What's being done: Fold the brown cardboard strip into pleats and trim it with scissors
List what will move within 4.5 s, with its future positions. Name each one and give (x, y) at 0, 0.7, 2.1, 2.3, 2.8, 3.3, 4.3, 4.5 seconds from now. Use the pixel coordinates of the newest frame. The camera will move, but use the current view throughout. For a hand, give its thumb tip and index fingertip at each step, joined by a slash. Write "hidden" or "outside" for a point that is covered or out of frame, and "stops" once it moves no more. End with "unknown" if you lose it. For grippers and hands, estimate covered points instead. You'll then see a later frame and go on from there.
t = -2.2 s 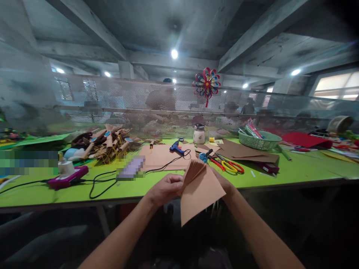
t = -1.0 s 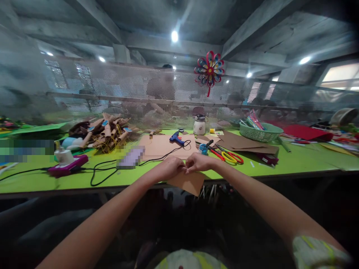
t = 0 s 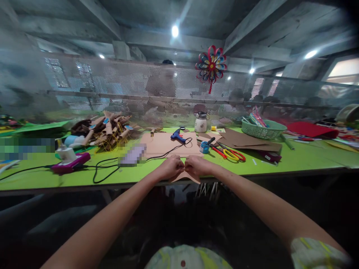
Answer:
left hand: (185, 168)/(184, 170) (181, 168)/(184, 170) (179, 172)/(182, 175) (176, 172)/(188, 170) (174, 171)/(184, 172) (183, 170)/(181, 172) stops
right hand: (186, 169)/(187, 170) (194, 170)/(194, 170) (202, 174)/(195, 173) (201, 174)/(194, 174) (198, 174)/(194, 174) (196, 174)/(193, 173) (191, 177)/(194, 179) (194, 177)/(194, 178)

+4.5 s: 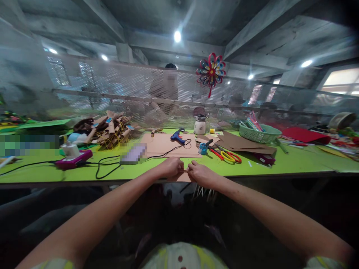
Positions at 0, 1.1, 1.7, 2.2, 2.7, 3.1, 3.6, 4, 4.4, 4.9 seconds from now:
brown cardboard strip: (184, 177) (186, 177) (186, 177) (184, 177) (183, 178) (183, 176) (182, 163) (182, 160) stops
left hand: (182, 170)/(181, 171) (181, 172)/(177, 175) (181, 172)/(184, 171) (182, 171)/(178, 175) (182, 171)/(183, 174) (181, 172)/(185, 171) (174, 164)/(179, 163) (181, 167)/(177, 166) (181, 167)/(180, 166) (175, 170)/(181, 166)
right hand: (191, 176)/(192, 177) (189, 170)/(187, 170) (187, 169)/(185, 169) unknown

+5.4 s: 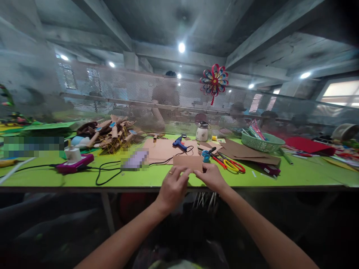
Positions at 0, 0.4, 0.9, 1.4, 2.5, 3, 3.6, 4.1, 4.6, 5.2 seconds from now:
brown cardboard strip: (188, 163) (191, 167) (193, 169) (193, 176) (188, 169) (194, 177) (185, 184) stops
left hand: (185, 177)/(189, 170) (187, 177)/(191, 173) (186, 170)/(188, 172) (189, 171)/(191, 173) (186, 173)/(188, 168) (191, 180)/(188, 182) (181, 177)/(180, 181) (179, 176)/(181, 178) (181, 177)/(179, 178) (179, 176)/(179, 180)
right hand: (196, 171)/(201, 176) (194, 172)/(198, 175) (203, 165)/(203, 160) (198, 172)/(198, 177) (200, 172)/(192, 164) (199, 173)/(197, 176) (195, 174)/(194, 177) (190, 177)/(188, 178) stops

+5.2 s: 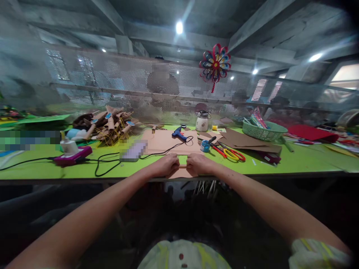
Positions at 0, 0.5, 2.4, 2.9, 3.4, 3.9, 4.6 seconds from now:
brown cardboard strip: (182, 172) (182, 172) (180, 173) (181, 175) (183, 174) (188, 181) (187, 182)
left hand: (178, 166)/(178, 169) (173, 167)/(176, 170) (178, 169)/(179, 167) (178, 172)/(175, 170) (176, 170)/(178, 169) (180, 177)/(180, 181) (180, 176)/(179, 179)
right hand: (188, 166)/(189, 167) (192, 168)/(192, 169) (193, 172)/(192, 173) (189, 169)/(187, 168) (191, 168)/(189, 169) (197, 177)/(197, 180) (189, 178)/(188, 179)

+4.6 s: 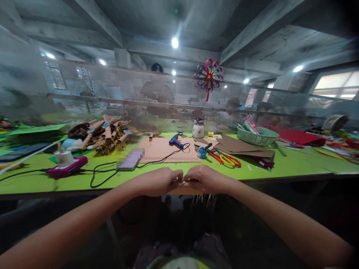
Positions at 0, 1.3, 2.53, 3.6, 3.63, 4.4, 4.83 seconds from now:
brown cardboard strip: (185, 190) (188, 187) (200, 196) (184, 179) (185, 179) (181, 181) (183, 179)
left hand: (178, 184)/(178, 186) (180, 179)/(174, 186) (200, 202)/(207, 209) (178, 174)/(178, 175) stops
right hand: (187, 185)/(186, 187) (196, 180)/(200, 184) (202, 198)/(197, 196) (185, 174)/(183, 174) (185, 174)/(183, 174) (184, 175)/(184, 175) (189, 175)/(189, 175)

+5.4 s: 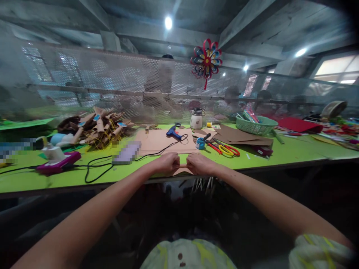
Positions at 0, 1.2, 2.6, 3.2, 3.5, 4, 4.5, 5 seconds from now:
brown cardboard strip: (183, 170) (180, 170) (179, 170) (181, 171) (181, 172) (181, 172) (177, 171) (173, 181)
left hand: (178, 167)/(178, 167) (170, 167)/(176, 168) (169, 169)/(171, 171) (172, 167)/(172, 169) (175, 168)/(171, 171) (172, 174)/(174, 175) (184, 160)/(176, 166) (185, 170)/(177, 176)
right hand: (188, 166)/(190, 166) (196, 170)/(195, 172) (192, 169)/(193, 172) (193, 169)/(192, 172) (189, 169)/(191, 172) (188, 172)/(191, 174) (190, 169)/(190, 170) (188, 172)/(187, 172)

